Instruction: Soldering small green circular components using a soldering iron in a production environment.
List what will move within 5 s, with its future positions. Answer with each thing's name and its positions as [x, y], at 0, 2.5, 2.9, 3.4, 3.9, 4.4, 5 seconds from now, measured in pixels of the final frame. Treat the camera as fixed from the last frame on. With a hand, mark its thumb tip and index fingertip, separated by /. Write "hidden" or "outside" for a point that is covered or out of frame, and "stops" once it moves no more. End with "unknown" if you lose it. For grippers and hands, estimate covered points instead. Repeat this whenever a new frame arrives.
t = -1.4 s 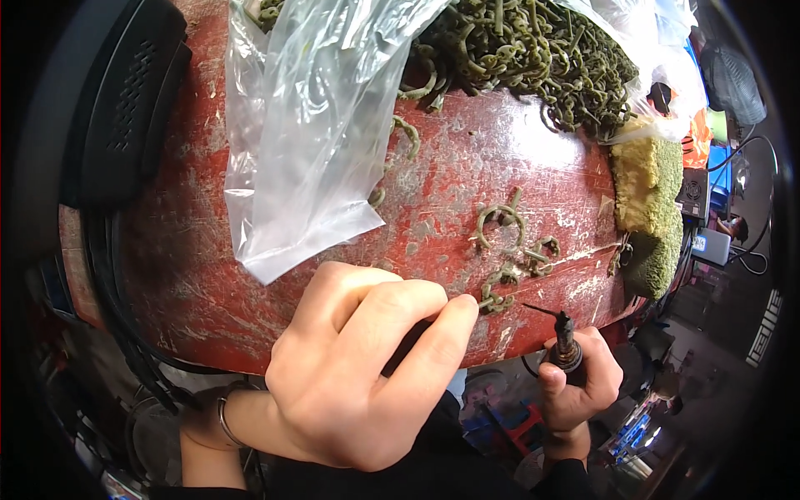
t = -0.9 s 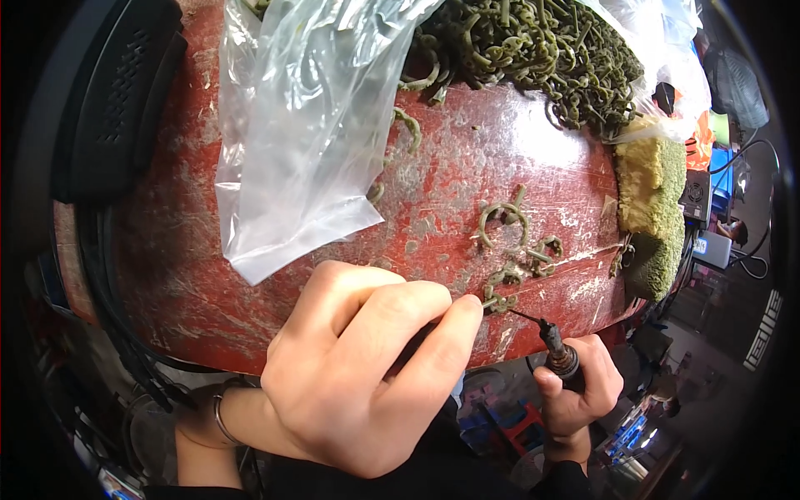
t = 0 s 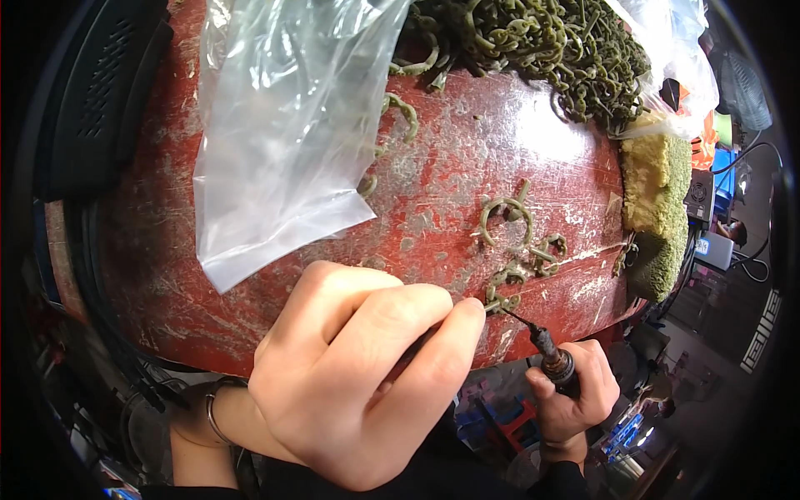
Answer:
black soldering iron: [551, 355] [550, 357] [550, 358] [580, 364] [661, 314] [621, 331] [532, 300]
right hand: [515, 371]/[555, 349] [510, 372]/[553, 349] [510, 372]/[553, 349] [537, 369]/[571, 351] [648, 324]/[641, 328] [563, 349]/[586, 327] [496, 318]/[522, 298]

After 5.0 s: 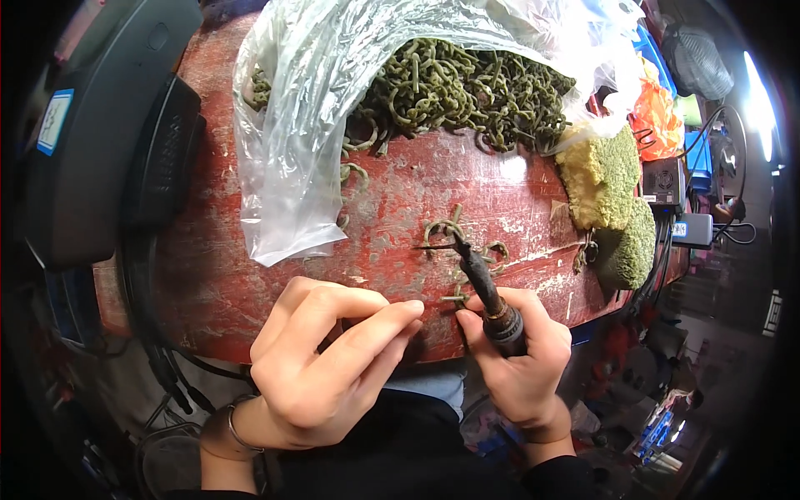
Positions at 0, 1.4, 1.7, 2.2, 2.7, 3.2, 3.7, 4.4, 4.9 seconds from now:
black soldering iron: [490, 300] [504, 357] [494, 353] [492, 356] [498, 353] [606, 294] [606, 291] [507, 351] [502, 352]
small green ring with stem: [459, 296] [441, 328] [433, 332] [433, 331] [433, 330] [410, 325] [414, 320] [453, 314] [450, 319]
left hand: [387, 326]/[410, 303] [430, 330]/[417, 312] [428, 331]/[413, 308] unknown
right hand: [462, 318]/[480, 299] [465, 389]/[484, 351] [459, 386]/[483, 350] [455, 385]/[486, 348] [459, 385]/[485, 349] [589, 311]/[600, 309] [592, 308]/[606, 309] [475, 376]/[503, 348] [473, 376]/[503, 343]

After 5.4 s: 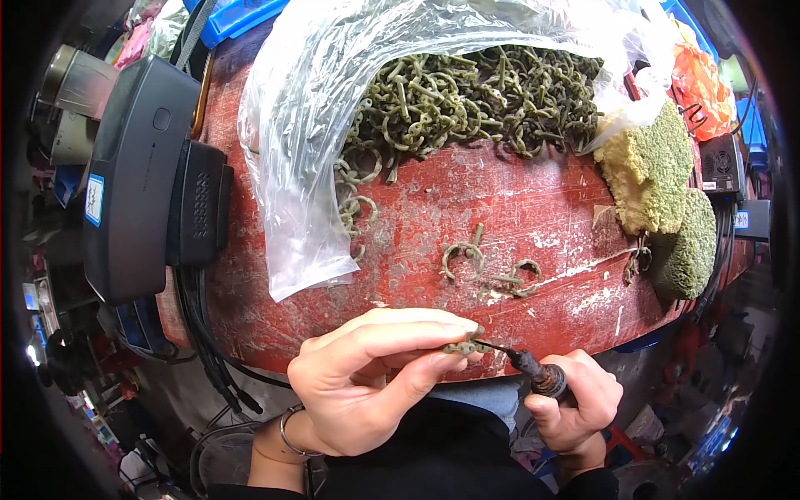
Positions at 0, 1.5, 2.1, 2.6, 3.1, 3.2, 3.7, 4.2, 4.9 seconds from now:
black soldering iron: [538, 372] [558, 375] [559, 368] [557, 367] [568, 370] [580, 376] [591, 345] [626, 355] [621, 356]
small green ring with stem: [465, 344] [490, 336] [491, 330] [491, 330] [493, 329] [493, 330] [504, 359] [539, 393] [545, 399]
left hand: [445, 353]/[441, 328] [459, 351]/[470, 332] [457, 353]/[472, 338] [455, 355]/[470, 340] [462, 352]/[473, 337] [462, 349]/[471, 334] [476, 367]/[481, 346] [521, 416]/[511, 400] [523, 420]/[520, 409]
right hand: [504, 397]/[541, 364] [523, 396]/[557, 366] [520, 390]/[558, 365] [520, 390]/[558, 366] [525, 391]/[561, 366] [532, 398]/[562, 368] [500, 383]/[525, 334] [543, 401]/[547, 375] [541, 399]/[539, 377]

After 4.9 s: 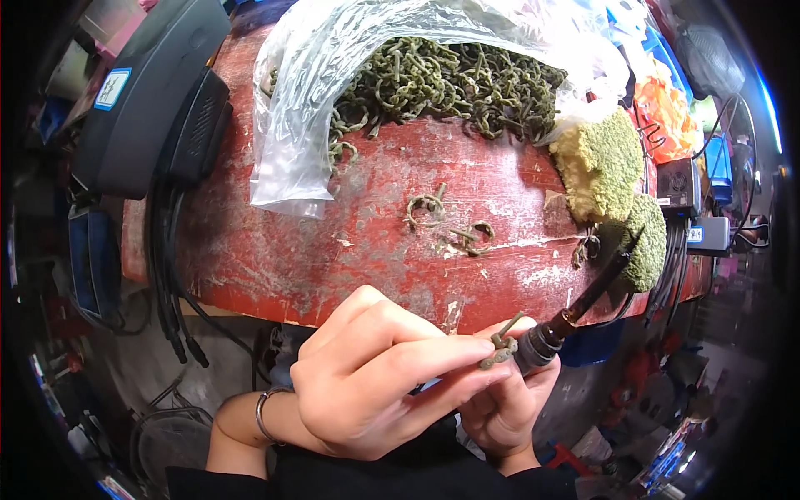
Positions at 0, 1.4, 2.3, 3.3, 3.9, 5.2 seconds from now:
black soldering iron: [572, 314] [587, 367] [580, 358] [460, 195] [578, 292] [559, 258]
small green ring with stem: [499, 350] [476, 345] [453, 329] [353, 280] [374, 293] [383, 312]
small green ring with stem: [425, 207] [425, 207] [425, 207] [425, 219] [466, 273] [471, 304]
left hand: [478, 371]/[476, 346] [452, 348]/[455, 324] [437, 334]/[458, 342] [373, 277]/[393, 255] [415, 318]/[429, 262] [453, 342]/[448, 299]
right hand: [494, 355]/[492, 333] [479, 374]/[501, 334] [452, 374]/[467, 342] [433, 249]/[447, 237] [460, 311]/[471, 289] [478, 314]/[470, 294]

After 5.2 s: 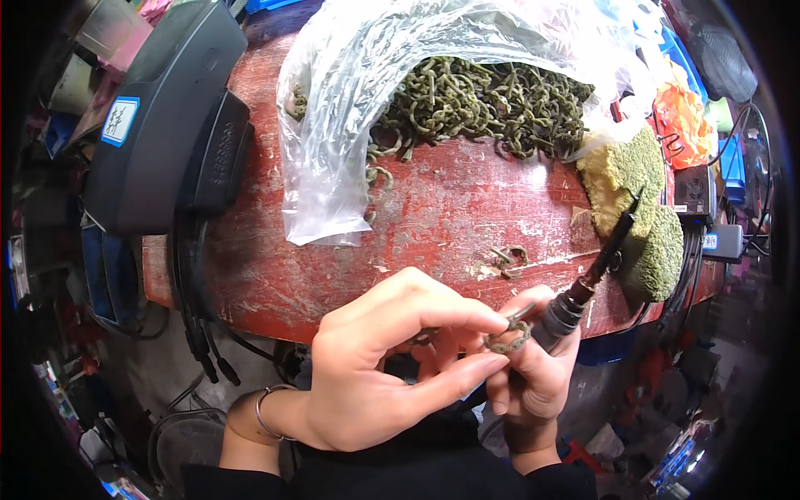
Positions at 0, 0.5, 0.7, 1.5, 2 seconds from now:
black soldering iron: [588, 282] [569, 278] [588, 287] [623, 277] [599, 329]
small green ring with stem: [510, 335] [512, 340] [513, 335] [500, 308] [479, 292]
left hand: [488, 364]/[486, 326] [491, 368]/[483, 338] [486, 364]/[482, 334] [469, 338]/[473, 316] [448, 314]/[451, 286]
right hand: [511, 336]/[503, 316] [502, 343]/[489, 324] [502, 343]/[497, 319] [600, 301]/[591, 278] [576, 341]/[575, 335]

